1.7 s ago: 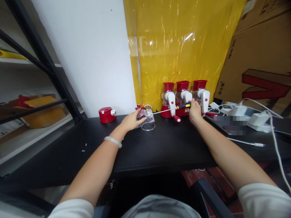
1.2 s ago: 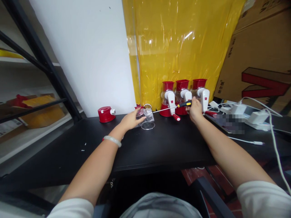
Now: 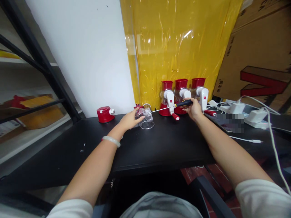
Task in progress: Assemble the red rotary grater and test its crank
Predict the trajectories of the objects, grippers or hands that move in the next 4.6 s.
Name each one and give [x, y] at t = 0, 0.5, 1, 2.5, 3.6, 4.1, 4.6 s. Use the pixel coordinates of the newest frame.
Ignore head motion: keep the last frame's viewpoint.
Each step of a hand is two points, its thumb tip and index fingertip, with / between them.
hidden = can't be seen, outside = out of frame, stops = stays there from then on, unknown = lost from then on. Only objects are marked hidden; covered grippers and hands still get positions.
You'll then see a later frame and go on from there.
black and yellow screwdriver: [176, 105] [176, 106] [176, 106] [176, 106] [176, 105] [178, 105] [187, 99]
right hand: [191, 98]/[185, 99] [191, 98]/[185, 99] [192, 97]/[186, 100] [190, 96]/[187, 101] [190, 97]/[186, 99] [192, 94]/[189, 100] [207, 92]/[201, 96]

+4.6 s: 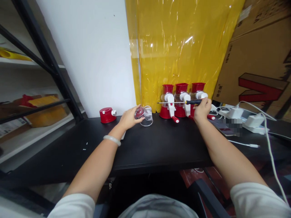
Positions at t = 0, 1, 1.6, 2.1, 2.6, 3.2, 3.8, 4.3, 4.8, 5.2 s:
black and yellow screwdriver: [187, 102] [174, 109] [170, 110] [177, 107] [183, 105] [183, 105] [185, 103] [164, 112] [165, 126] [161, 128]
clear plastic grater housing: [145, 115] [145, 112] [141, 112] [142, 110] [143, 112] [142, 112] [140, 111] [135, 108] [128, 110] [136, 109]
left hand: [144, 118]/[141, 105] [143, 116]/[152, 115] [140, 118]/[138, 106] [143, 115]/[136, 106] [144, 118]/[139, 106] [143, 119]/[139, 105] [141, 116]/[135, 104] [135, 108]/[127, 102] [123, 108]/[119, 110] [127, 110]/[134, 113]
right hand: [206, 97]/[200, 101] [184, 102]/[184, 102] [179, 105]/[180, 104] unknown

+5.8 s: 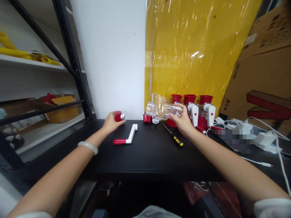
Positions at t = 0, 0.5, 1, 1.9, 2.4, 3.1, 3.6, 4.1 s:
clear plastic grater housing: [163, 108] [161, 115] [159, 95] [153, 111] [153, 115] [154, 116] [155, 116] [156, 115]
red grater base with white knob: [117, 116] [116, 117] [147, 120] [153, 133] stops
left hand: [127, 122]/[119, 113] [123, 119]/[114, 112] [148, 128]/[146, 111] [155, 141]/[153, 121] [156, 134]/[152, 123] stops
right hand: [169, 114]/[175, 105] [173, 109]/[172, 107] [166, 81]/[168, 77] [149, 99]/[151, 95] [145, 102]/[150, 100] [145, 102]/[145, 102] unknown

